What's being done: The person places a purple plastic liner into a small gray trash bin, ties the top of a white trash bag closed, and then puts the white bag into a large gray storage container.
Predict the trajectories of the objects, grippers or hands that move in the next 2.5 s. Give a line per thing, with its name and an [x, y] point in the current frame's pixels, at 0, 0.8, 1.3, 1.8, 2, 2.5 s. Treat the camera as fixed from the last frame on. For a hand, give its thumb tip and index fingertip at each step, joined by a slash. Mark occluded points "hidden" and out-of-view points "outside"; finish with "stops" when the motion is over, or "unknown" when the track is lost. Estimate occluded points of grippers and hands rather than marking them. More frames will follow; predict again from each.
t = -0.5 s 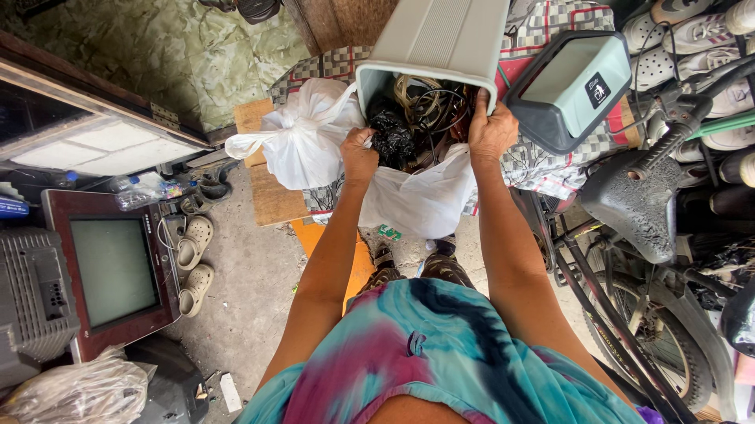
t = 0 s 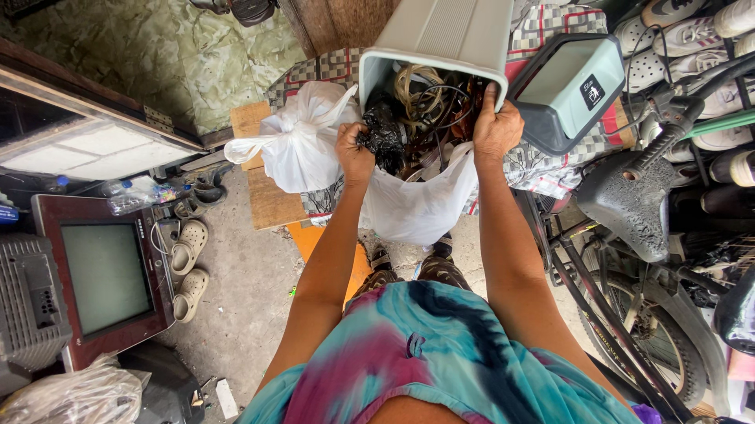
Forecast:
small gray trash bin: [435, 68] [442, 75] [455, 64] [487, 51] [482, 48] [488, 44]
crumpled black plastic bag: [383, 133] [362, 126] [366, 107] [374, 82] [382, 74] [377, 71]
open white plastic bag: [421, 204] [410, 200] [416, 191] [421, 180] stops
left hand: [367, 136]/[367, 129] [359, 126]/[359, 120] [362, 101]/[355, 90] [365, 77]/[356, 65] [378, 68]/[368, 58] [363, 62]/[360, 55]
right hand: [490, 84]/[485, 112] [501, 73]/[498, 115] [511, 68]/[515, 104] [533, 54]/[519, 71] [529, 50]/[518, 70] [530, 45]/[522, 69]

